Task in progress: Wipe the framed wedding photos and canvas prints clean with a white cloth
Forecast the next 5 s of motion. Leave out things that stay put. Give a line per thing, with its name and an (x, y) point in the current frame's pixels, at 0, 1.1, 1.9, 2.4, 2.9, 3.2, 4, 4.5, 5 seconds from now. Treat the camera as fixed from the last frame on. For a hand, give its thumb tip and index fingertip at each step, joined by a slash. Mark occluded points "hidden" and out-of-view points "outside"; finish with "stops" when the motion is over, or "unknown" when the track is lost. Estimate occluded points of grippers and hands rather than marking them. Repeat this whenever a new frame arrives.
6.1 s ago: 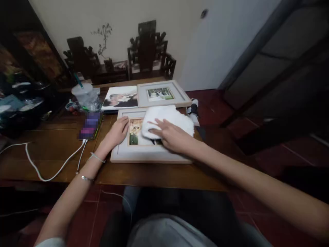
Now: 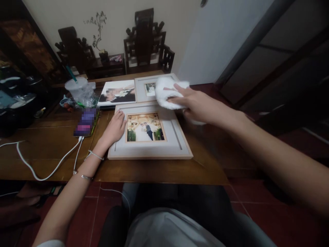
white cloth: (176, 96) (169, 107) (175, 137) (163, 103) (173, 148) (163, 114) (161, 143) (157, 102) hidden
right hand: (185, 109)/(162, 106) (165, 119)/(151, 111) (175, 148)/(152, 139) (160, 118)/(147, 114) (178, 163)/(152, 163) (164, 127)/(143, 124) (163, 161)/(139, 158) (158, 117)/(140, 115) unknown

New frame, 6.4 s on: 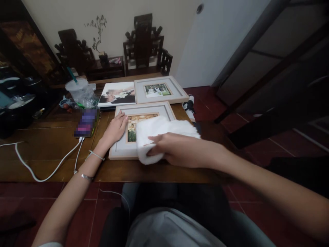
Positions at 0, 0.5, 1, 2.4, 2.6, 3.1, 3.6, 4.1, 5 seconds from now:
white cloth: (164, 138) (152, 139) (192, 126) (187, 139) (167, 115) (164, 121) (164, 120) (166, 124) (157, 111)
right hand: (165, 153)/(147, 159) (150, 155)/(135, 161) (196, 141)/(177, 144) (195, 153)/(169, 156) (183, 128)/(153, 123) (166, 136)/(146, 134) (166, 135)/(144, 130) (167, 138)/(146, 139) (158, 124)/(138, 124)

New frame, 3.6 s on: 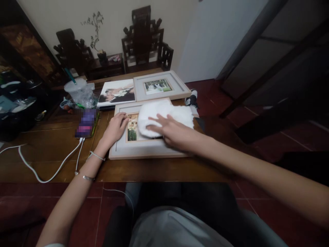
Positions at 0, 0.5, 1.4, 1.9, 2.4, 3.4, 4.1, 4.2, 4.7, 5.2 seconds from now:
white cloth: (164, 118) (167, 122) (157, 109) (155, 143) (143, 138) (166, 113) (159, 110) (161, 102) (172, 135) (172, 138)
left hand: (129, 118)/(130, 120) (127, 118)/(130, 120) (128, 118)/(130, 120) (125, 116)/(129, 118) (125, 115)/(130, 118) (128, 118)/(131, 117) (128, 120)/(129, 115) (128, 120)/(129, 115) (126, 120)/(128, 116) (126, 129)/(127, 121)
right hand: (167, 133)/(144, 128) (168, 137)/(146, 138) (159, 122)/(138, 123) (154, 163)/(133, 163) (135, 159)/(121, 156) (165, 127)/(147, 127) (162, 125)/(141, 120) (160, 117)/(142, 113) (176, 151)/(149, 152) (177, 157)/(148, 152)

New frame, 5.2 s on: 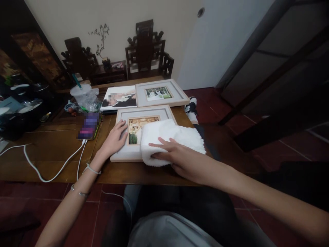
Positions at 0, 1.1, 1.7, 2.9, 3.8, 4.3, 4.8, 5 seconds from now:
white cloth: (171, 142) (142, 124) (150, 134) (187, 132) (182, 135) (163, 111) (150, 136) (147, 114)
left hand: (127, 132)/(129, 125) (125, 126)/(125, 117) (127, 127)/(127, 120) (127, 130)/(130, 125) (129, 129)/(130, 125) (128, 129)/(130, 125) (127, 127)/(129, 122) (126, 125)/(127, 117)
right hand: (176, 161)/(148, 155) (140, 138)/(126, 138) (154, 144)/(137, 151) (187, 145)/(164, 145) (185, 149)/(164, 150) (161, 124)/(147, 123) (151, 151)/(132, 148) (144, 128)/(128, 124)

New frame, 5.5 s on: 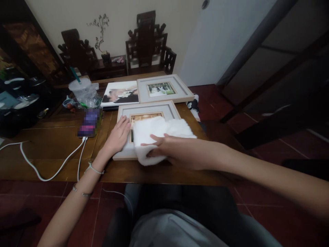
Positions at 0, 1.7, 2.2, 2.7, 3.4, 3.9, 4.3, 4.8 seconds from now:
white cloth: (161, 139) (214, 140) (204, 153) (212, 147) stops
framed wedding photo with golden backdrop: (150, 129) (150, 134) (165, 104) (179, 76) (198, 72) (210, 60) (191, 73) (176, 84)
framed wedding photo with green garden: (161, 89) (161, 89) hidden hidden (152, 88) (173, 88) (172, 92) (144, 135)
left hand: (129, 124)/(131, 119) (121, 136)/(121, 136) unknown
right hand: (169, 152)/(147, 159) (236, 164)/(220, 167) (215, 173)/(200, 165) (228, 88)/(227, 76) (243, 86)/(242, 74) (266, 75)/(259, 59) unknown

